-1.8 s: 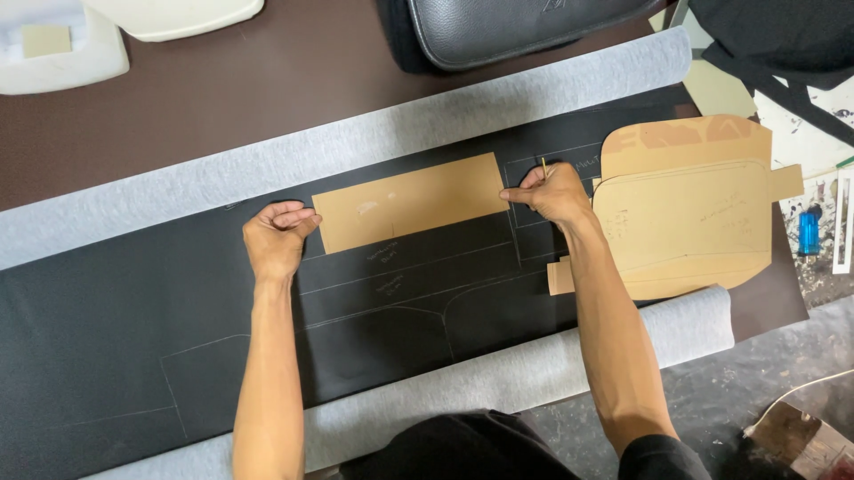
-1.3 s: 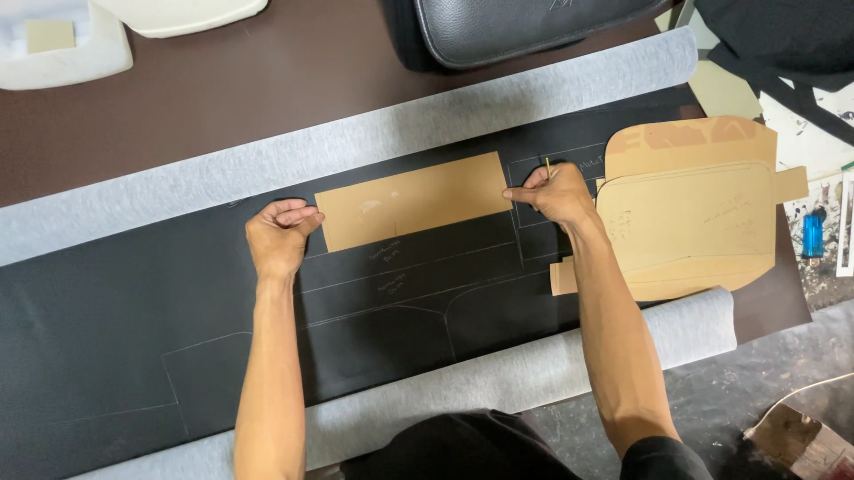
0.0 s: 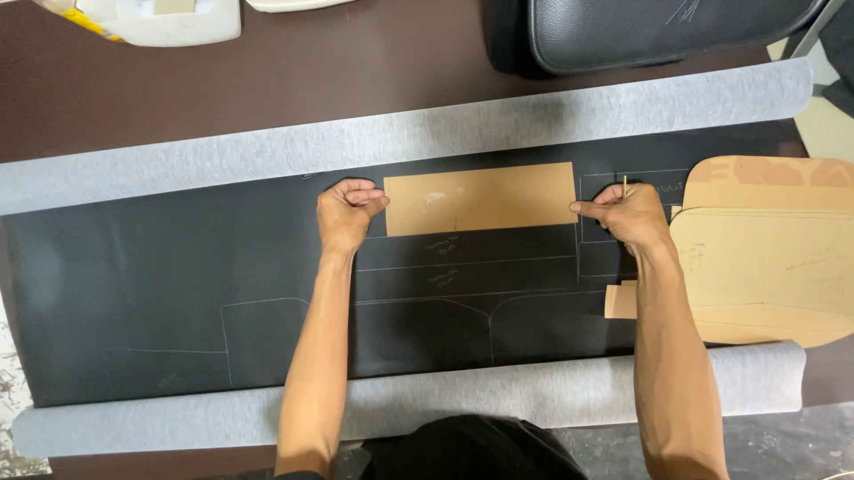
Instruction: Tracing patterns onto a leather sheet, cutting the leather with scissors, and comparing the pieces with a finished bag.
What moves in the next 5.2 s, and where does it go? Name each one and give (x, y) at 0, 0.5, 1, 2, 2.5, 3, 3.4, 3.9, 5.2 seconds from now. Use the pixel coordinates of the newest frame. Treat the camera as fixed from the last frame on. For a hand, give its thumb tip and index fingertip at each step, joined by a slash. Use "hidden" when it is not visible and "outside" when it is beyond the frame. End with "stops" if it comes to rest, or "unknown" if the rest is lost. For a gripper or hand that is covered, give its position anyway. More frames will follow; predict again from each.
thin gold marking pen: (624, 188) (623, 189) (619, 190) (568, 190) (481, 204) (375, 220) (378, 226) (377, 224) (379, 173)
left hand: (391, 203)/(374, 186) (397, 208)/(411, 197) (468, 214)/(452, 193) (509, 212)/(458, 187) (512, 215)/(461, 190) (492, 226)/(466, 201) (490, 229)/(470, 205) (488, 230)/(474, 207) (472, 244)/(454, 207)
right hand: (577, 211)/(591, 211) (574, 209)/(591, 211) (571, 208)/(588, 209) (572, 201)/(563, 197) (511, 154)/(503, 173) (376, 210)/(372, 207) (375, 220)/(374, 218) (371, 218)/(374, 214) (378, 169)/(378, 164)

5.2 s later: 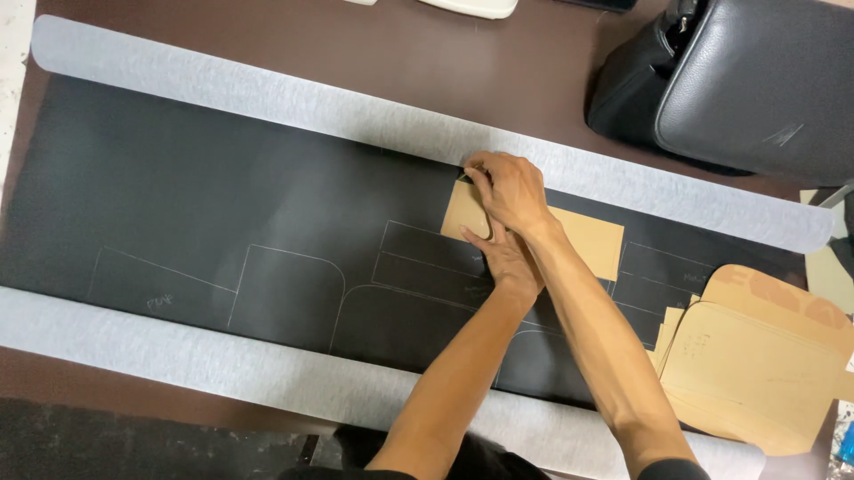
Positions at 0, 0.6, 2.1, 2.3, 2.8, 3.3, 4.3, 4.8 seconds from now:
thin gold marking pen: (466, 173) (488, 185) (563, 208) (564, 207) (629, 223) (639, 226) (628, 278) (630, 282)
left hand: (523, 268)/(515, 229) (535, 258)/(524, 214) (576, 259)/(572, 260) (581, 271)/(580, 266) (590, 280)/(611, 243) (590, 279)/(613, 245) (596, 267)/(608, 245) (607, 275)/(607, 248)
right hand: (467, 170)/(467, 165) (494, 182)/(493, 179) (570, 207)/(565, 204) (574, 206)/(569, 202) (642, 224)/(637, 220) (653, 227)/(649, 223) (635, 287)/(631, 282) (639, 286)/(634, 282)

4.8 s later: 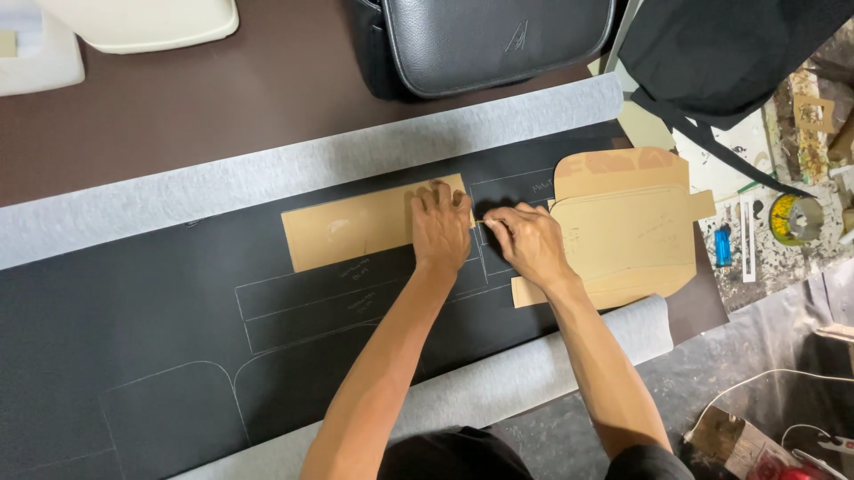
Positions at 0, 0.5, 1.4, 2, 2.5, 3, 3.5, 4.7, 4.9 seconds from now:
rectangular cardboard template: (378, 223) (378, 223) (378, 223) (378, 223) (378, 221) (380, 218) (355, 343) (366, 349) (366, 349)
thin gold marking pen: (483, 221) (483, 225) (479, 226) (500, 223) (511, 327) stops
left hand: (467, 223)/(456, 198) (467, 221)/(456, 198) (465, 220)/(457, 199) (465, 222)/(456, 200) (399, 245)/(390, 193) (400, 239)/(387, 186) (365, 330)/(366, 311) (220, 353)/(190, 336) (184, 303)/(157, 287)
right hand: (490, 222)/(487, 220) (491, 230)/(487, 228) (486, 231)/(481, 229) (509, 219)/(507, 220) (529, 307)/(508, 321) stops

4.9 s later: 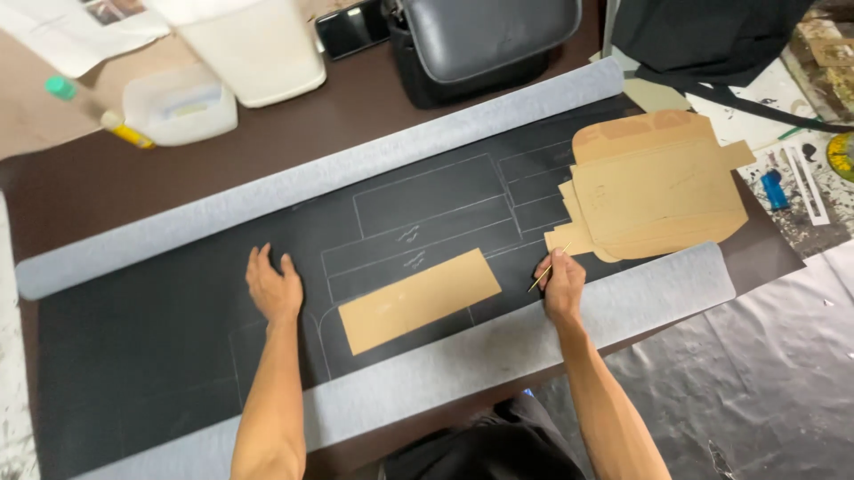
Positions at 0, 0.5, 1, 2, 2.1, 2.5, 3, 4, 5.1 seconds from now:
thin gold marking pen: (543, 273) (548, 272) (542, 264) (546, 268) (546, 265) (536, 265) (540, 269) (528, 260) (485, 265)
left hand: (284, 257)/(267, 246) (282, 248)/(268, 243) (283, 234)/(267, 236) (284, 243)/(267, 240) (283, 245)/(267, 239) (283, 235)/(267, 238) (283, 245)/(266, 239) stops
right hand: (558, 248)/(542, 265) (559, 251)/(542, 273) (552, 241)/(537, 266) (557, 247)/(542, 267) (556, 244)/(541, 265) (550, 242)/(533, 263) (552, 246)/(538, 264) (522, 249)/(511, 254) (471, 305)/(481, 258)

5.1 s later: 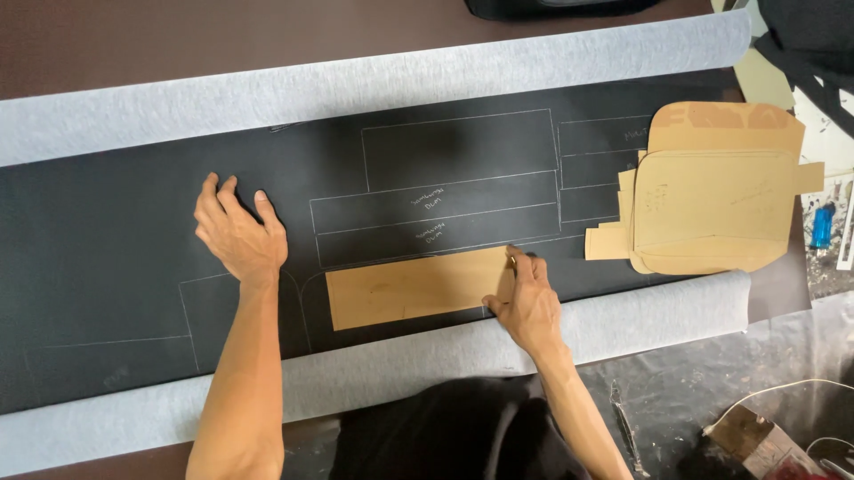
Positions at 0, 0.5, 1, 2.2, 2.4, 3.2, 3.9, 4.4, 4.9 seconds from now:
rectangular cardboard template: (422, 287) (419, 290) (411, 304) stops
thin gold marking pen: (512, 263) (509, 258) (626, 233) (657, 210) (645, 217) (688, 192) (662, 223) (667, 245) (666, 247)
stack of cardboard pattern pieces: (714, 192) (714, 192) (715, 196) (734, 185) (733, 184) (755, 177) (775, 176) stops
right hand: (487, 306)/(509, 253) (491, 296)/(511, 256) (575, 238)/(635, 216) (635, 210)/(676, 204) (640, 214)/(679, 194) (684, 192)/(699, 176) (673, 253)/(672, 201) (674, 262)/(667, 229) (676, 263)/(671, 231)

